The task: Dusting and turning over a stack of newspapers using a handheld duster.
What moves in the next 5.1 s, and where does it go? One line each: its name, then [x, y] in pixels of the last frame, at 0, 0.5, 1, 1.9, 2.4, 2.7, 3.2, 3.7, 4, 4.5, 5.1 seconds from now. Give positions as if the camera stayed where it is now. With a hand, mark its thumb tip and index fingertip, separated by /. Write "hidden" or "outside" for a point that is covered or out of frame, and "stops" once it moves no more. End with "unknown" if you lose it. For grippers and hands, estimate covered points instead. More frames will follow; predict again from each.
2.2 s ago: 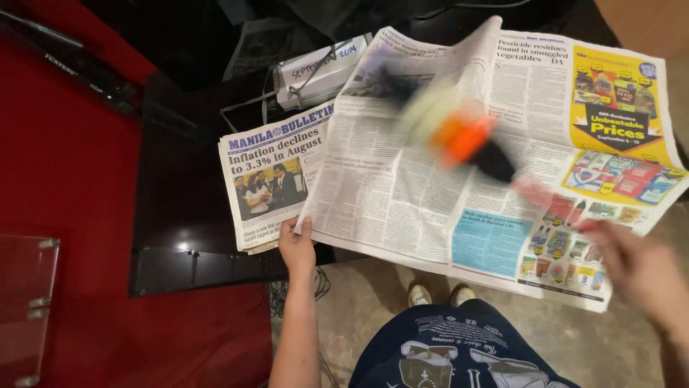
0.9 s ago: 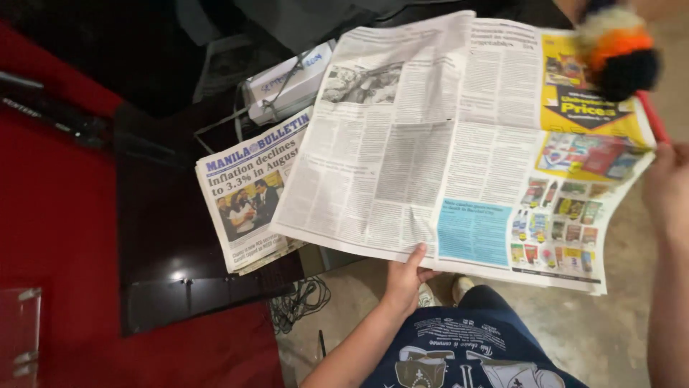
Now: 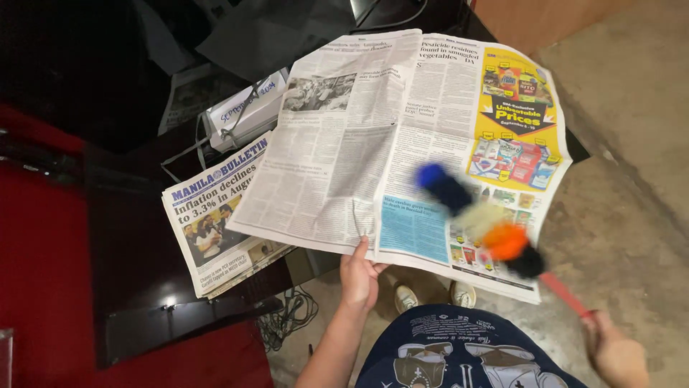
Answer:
multicolored feather duster: [502, 238] [553, 101] [595, 70] [607, 72] [599, 90] [597, 92] [591, 75] [621, 70] [620, 61] [410, 129] [381, 49]
open broadsheet newspaper: [396, 151] [376, 148] [388, 147] [390, 145] [388, 144] [391, 150] [393, 147] [403, 151] [397, 147] stops
left hand: [365, 241]/[377, 234] [357, 243]/[368, 235] [459, 274]/[449, 259] [501, 257]/[513, 241] [495, 247]/[502, 244] [506, 241]/[494, 238] [434, 188]/[433, 176] [296, 196]/[295, 194] [279, 227]/[279, 227] [280, 242]/[284, 249] [282, 244]/[278, 247]
right hand: [587, 325]/[592, 319] [529, 228]/[527, 231] [566, 202]/[566, 214] [560, 202]/[560, 219] [583, 205]/[566, 215] [593, 202]/[580, 219] [557, 204]/[556, 210] [569, 207]/[569, 212] [573, 203]/[572, 209] [536, 211]/[534, 188] [441, 95]/[445, 95]

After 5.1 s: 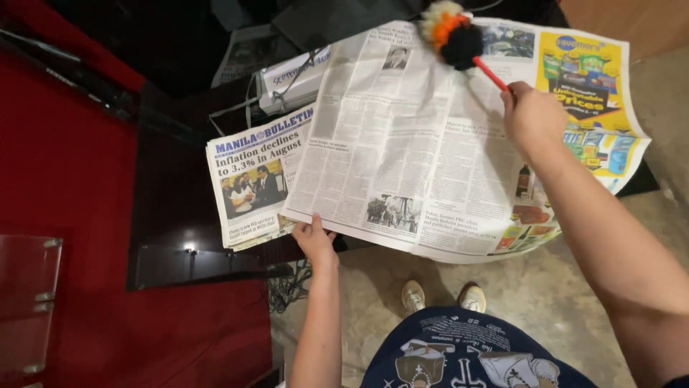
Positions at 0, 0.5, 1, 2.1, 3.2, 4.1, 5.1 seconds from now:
multicolored feather duster: [454, 36] [622, 60] [565, 102] [526, 109] outside [408, 127] [599, 72]
left hand: [314, 217]/[308, 220] [456, 261]/[466, 252] [458, 257]/[471, 246] [482, 252]/[483, 248] [350, 214]/[353, 204] [342, 238]/[346, 230] [464, 283]/[468, 266]
right hand: [508, 92]/[512, 93] [667, 178]/[663, 168] [634, 237]/[638, 218] [630, 199]/[638, 192] [597, 223]/[618, 234] [519, 184]/[520, 169] [673, 167]/[670, 164]

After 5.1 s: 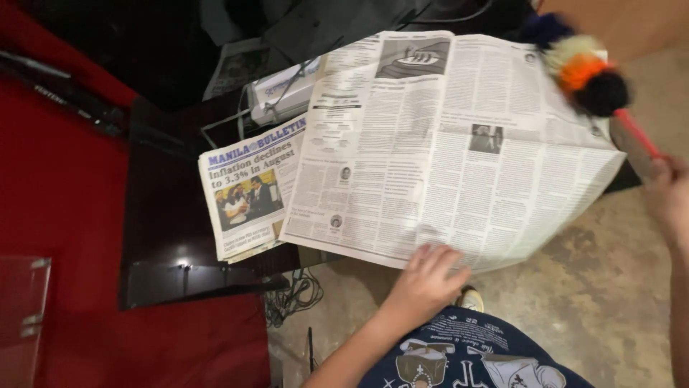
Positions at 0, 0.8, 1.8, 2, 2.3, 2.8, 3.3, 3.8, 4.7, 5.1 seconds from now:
multicolored feather duster: [585, 73] [506, 177] [535, 117] [502, 86] [618, 75] [677, 102] [614, 99] [438, 141] [368, 111] [484, 128]
left hand: [460, 283]/[463, 267] [466, 263]/[472, 259] [465, 260]/[469, 253] [463, 261]/[468, 254] [463, 251]/[472, 248] [436, 213]/[436, 212] [364, 222]/[365, 216] [337, 239]/[341, 235] [339, 235]/[345, 242] [335, 239]/[340, 244]
right hand: [660, 164]/[657, 161] [606, 291]/[603, 282] [609, 225]/[613, 226] [591, 162]/[595, 163] [659, 174]/[658, 179] [672, 225]/[650, 226] [624, 217]/[606, 220] [541, 217]/[541, 210] [467, 158]/[473, 162] [611, 195]/[614, 191]

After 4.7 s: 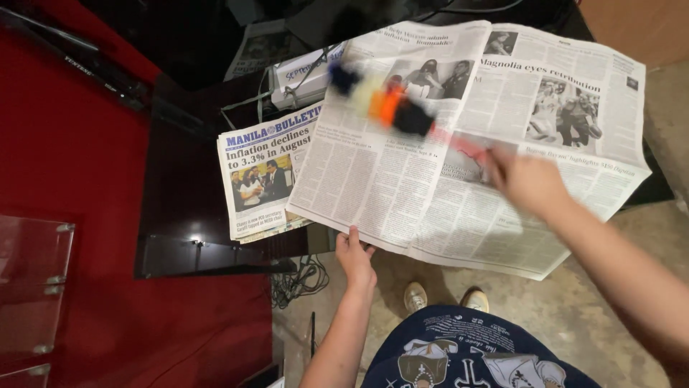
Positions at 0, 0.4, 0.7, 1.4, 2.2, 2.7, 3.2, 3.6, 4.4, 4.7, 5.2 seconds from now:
multicolored feather duster: [389, 106] [507, 130] [572, 82] [510, 213] outside outside [473, 132] [436, 127] [420, 70] [354, 208] [432, 108]
left hand: [351, 229]/[357, 236] [347, 233]/[352, 238] [391, 245]/[373, 237] [457, 256]/[457, 250] [464, 244]/[457, 242] [416, 233]/[414, 234] [374, 228]/[369, 216] [351, 228]/[356, 228] [350, 235]/[351, 232] [332, 231]/[325, 223] [329, 229]/[330, 226]
right hand: [488, 159]/[494, 163] [637, 206]/[641, 201] [634, 194]/[643, 199] [613, 313]/[617, 303] outside outside [541, 241]/[534, 240] [517, 213]/[523, 213] [502, 126]/[506, 131] [470, 198]/[476, 196] [538, 175]/[543, 175]

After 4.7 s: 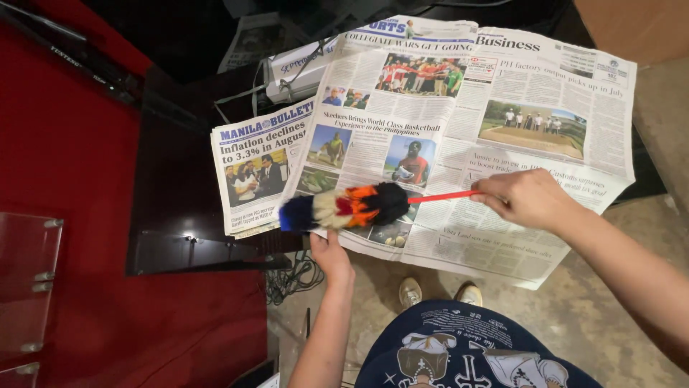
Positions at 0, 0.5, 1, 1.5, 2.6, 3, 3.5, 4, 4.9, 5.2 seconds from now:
multicolored feather duster: [357, 206] [438, 105] [566, 80] [532, 118] [500, 233] [624, 138] [646, 85] outside [535, 110] [498, 119]
open broadsheet newspaper: [450, 144] [450, 142] [442, 140] [449, 135] [457, 134] [457, 131] [455, 130] [456, 134] [452, 140] [445, 140]
left hand: [333, 229]/[326, 220] [330, 227]/[331, 223] [322, 219]/[322, 214] [447, 273]/[462, 260] [471, 251]/[475, 248] [461, 258]/[473, 250] [470, 258]/[469, 250] [441, 221]/[443, 216] [348, 195]/[352, 193] [348, 209]/[333, 202]
right hand: [477, 197]/[483, 195] [545, 175]/[550, 175] [637, 181]/[647, 193] [628, 225]/[635, 228] [635, 319]/[636, 317] outside outside outside [605, 229]/[606, 229] [580, 219]/[586, 220]

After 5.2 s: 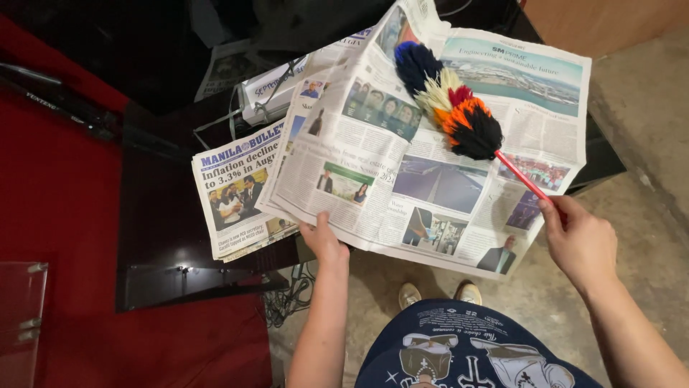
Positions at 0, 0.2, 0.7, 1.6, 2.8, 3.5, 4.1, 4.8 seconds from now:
multicolored feather duster: [461, 116] [469, 115] [502, 107] [504, 114] [571, 80] [557, 123] [571, 129] [632, 126]
open broadsheet newspaper: [415, 140] [417, 141] [416, 138] [412, 139] [409, 137] [417, 128] stops
left hand: [326, 215]/[312, 210] [330, 206]/[310, 201] [318, 203]/[296, 203] [307, 207]/[301, 206] [373, 250]/[354, 248] [384, 228]/[368, 234] [380, 231]/[368, 236] [412, 256]/[407, 243]
right hand: [545, 205]/[551, 205] [554, 204]/[558, 204] [569, 209]/[574, 211] [586, 217]/[595, 219] [633, 177]/[632, 190] [629, 244]/[632, 255] [632, 248]/[637, 251] [578, 242]/[576, 254]

